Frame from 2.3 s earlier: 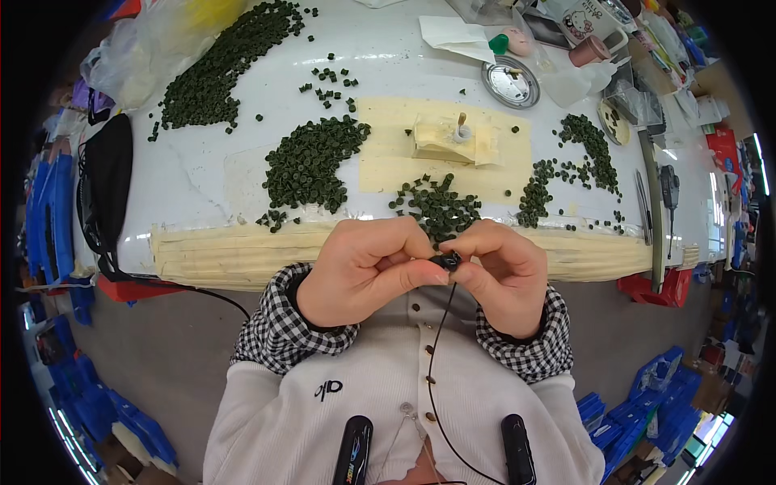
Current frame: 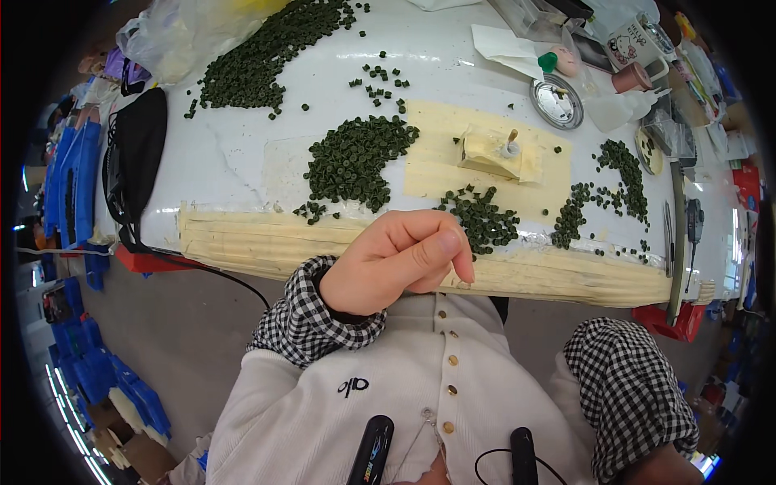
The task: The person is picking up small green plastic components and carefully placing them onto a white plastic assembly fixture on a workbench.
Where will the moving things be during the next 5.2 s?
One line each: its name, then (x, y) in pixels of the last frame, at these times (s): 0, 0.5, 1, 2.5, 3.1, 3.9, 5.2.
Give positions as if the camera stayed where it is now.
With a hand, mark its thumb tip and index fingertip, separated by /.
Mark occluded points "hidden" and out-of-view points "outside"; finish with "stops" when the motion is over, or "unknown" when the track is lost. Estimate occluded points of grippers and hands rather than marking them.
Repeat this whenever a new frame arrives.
small green plastic cylinder: hidden hidden hidden (458, 209) (479, 206) (482, 218) (485, 221)
small green plastic cap: hidden hidden hidden (528, 224) (516, 218) (487, 222) (490, 222)
left hand: (453, 232)/(460, 279) (454, 236)/(460, 283) (429, 199)/(457, 192) (438, 206)/(468, 196) (458, 205)/(480, 195) (468, 213)/(476, 214) (473, 228)/(477, 211)

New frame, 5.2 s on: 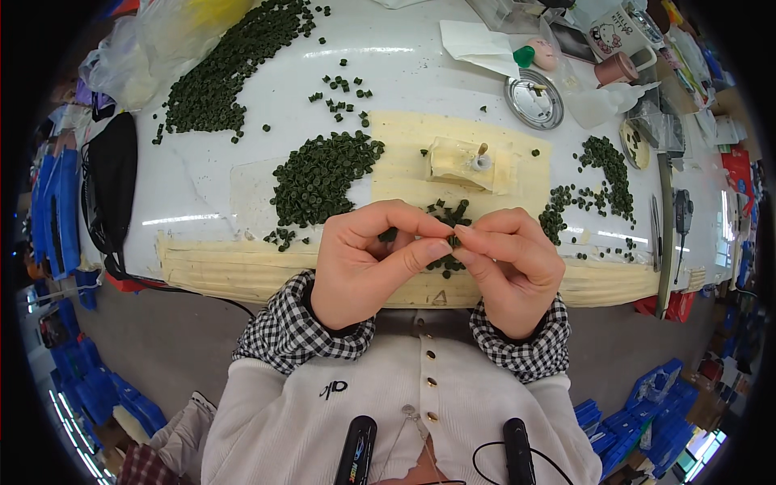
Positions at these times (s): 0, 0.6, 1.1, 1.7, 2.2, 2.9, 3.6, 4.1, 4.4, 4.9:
needle applicator with wooden handle: (483, 152) (483, 152) (483, 152) (483, 152) (483, 152) (491, 204) (505, 188) (488, 150) stops
small green plastic cylinder: (451, 240) (451, 236) (450, 234) (447, 230) (439, 219) stops
small green plastic cap: (456, 241) (457, 236) (455, 234) (451, 230) (443, 219) stops
left hand: (439, 249)/(442, 231) (431, 246)/(437, 232) (432, 246)/(436, 230) (429, 239)/(437, 223) (425, 228)/(431, 210) stops
right hand: (457, 255)/(458, 227) (458, 246)/(466, 228) (458, 246)/(461, 224) (454, 251)/(453, 224) (509, 160)/(518, 136) (482, 199)/(486, 189) (503, 183)/(510, 176) (514, 168)/(521, 145) (461, 248)/(454, 213) (458, 250)/(447, 214)

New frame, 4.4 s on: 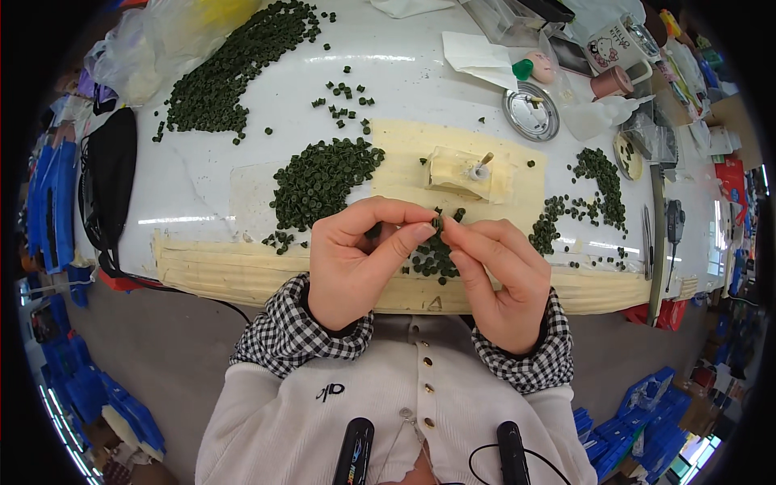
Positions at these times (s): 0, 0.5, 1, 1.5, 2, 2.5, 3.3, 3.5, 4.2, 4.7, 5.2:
small green plastic cylinder: hidden hidden hidden hidden hidden hidden (433, 225) (437, 225) (437, 228) (447, 238) (441, 229)
small green plastic cap: hidden hidden hidden hidden hidden (480, 241) (467, 232) (465, 231) (462, 229) (453, 237) (448, 228)
left hand: (418, 232)/(422, 218) (421, 235)/(427, 218) (423, 249)/(422, 238) (364, 214)/(381, 191) (330, 195)/(366, 184) (404, 213)/(427, 196) (415, 228)/(434, 209) (423, 231)/(438, 211) (427, 237)/(436, 216) (435, 248)/(440, 229) (435, 237)/(435, 222)
right hand: (456, 255)/(451, 220) (453, 257)/(444, 222) (498, 240)/(502, 217) (549, 206)/(554, 199) (551, 208)/(556, 203) (491, 249)/(491, 239) (468, 245)/(463, 224) (466, 244)/(466, 220) (464, 240)/(466, 220) (457, 247)/(462, 226) (452, 253)/(451, 227)

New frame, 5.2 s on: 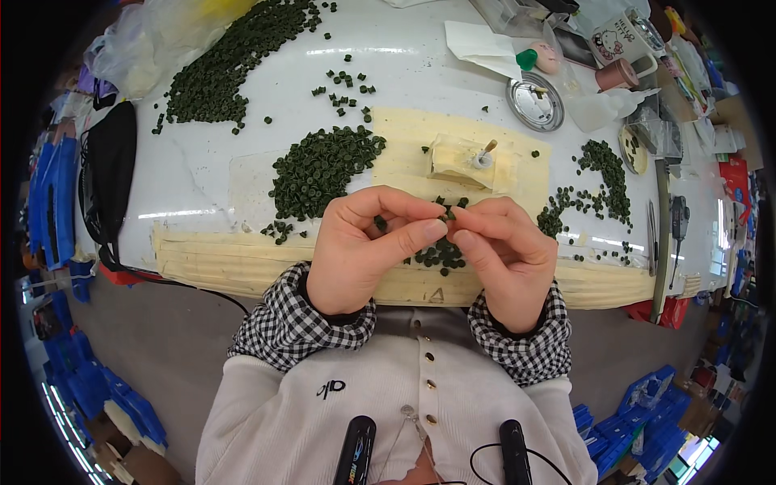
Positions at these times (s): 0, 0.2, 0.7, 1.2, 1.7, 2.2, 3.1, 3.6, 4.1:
left hand: (437, 226)/(438, 210) (434, 242)/(433, 224) (434, 230)/(437, 212) (433, 237)/(439, 211) (433, 241)/(440, 215) (433, 242)/(437, 218) (435, 242)/(436, 224) stops

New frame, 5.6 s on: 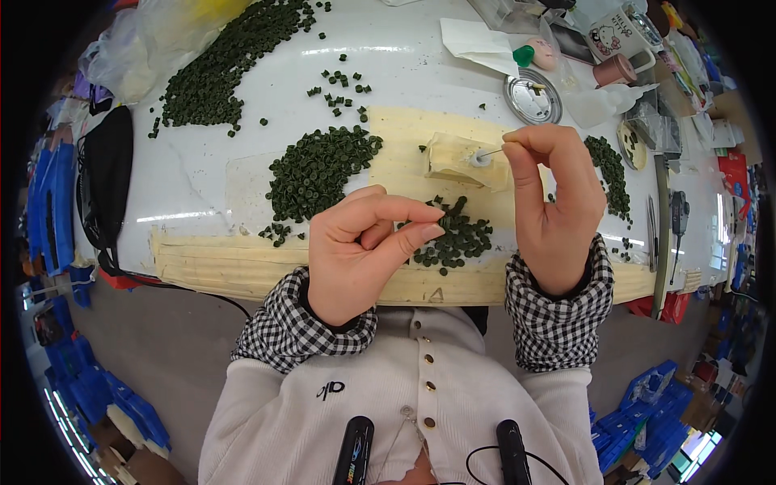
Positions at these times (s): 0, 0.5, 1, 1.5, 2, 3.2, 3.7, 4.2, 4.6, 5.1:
small green plastic cap: hidden hidden hidden hidden hidden hidden hidden (509, 217) (460, 218) (465, 213)
left hand: (428, 236)/(432, 211) (425, 225)/(423, 202) (421, 228)/(423, 207) (424, 228)/(426, 207) (424, 227)/(426, 205) (414, 230)/(420, 219) (344, 187)/(370, 163) (400, 204)/(428, 184) (409, 209)/(434, 187) (423, 219)/(435, 200)
right hand: (512, 147)/(521, 143) (464, 240)/(459, 207) (457, 246)/(447, 210) (459, 243)/(449, 211) unknown

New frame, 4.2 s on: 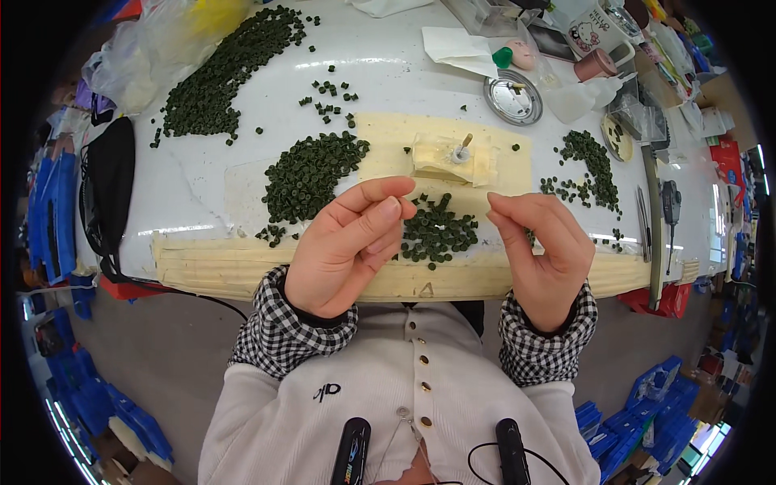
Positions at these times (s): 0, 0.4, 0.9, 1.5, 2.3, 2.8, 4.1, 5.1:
small green plastic cylinder: hidden (414, 203) (418, 211) (424, 220) (420, 214) (419, 214) (431, 216) (425, 213)
small green plastic cap: (490, 209) (442, 211) (447, 207) (431, 216) (425, 214) (421, 213) (435, 215) (428, 213)
left hand: (385, 201)/(412, 182) (394, 206)/(417, 185) (407, 214)/(418, 196) (419, 233)/(414, 215) (414, 232)/(409, 212) (406, 226)/(404, 207) (414, 235)/(413, 218) (414, 228)/(415, 207)
right hand: (499, 214)/(501, 197) (450, 221)/(447, 200) (450, 219)/(446, 197) (439, 227)/(442, 211) (438, 224)/(436, 204) (437, 232)/(428, 207) (441, 224)/(443, 208) (476, 152)/(482, 138)

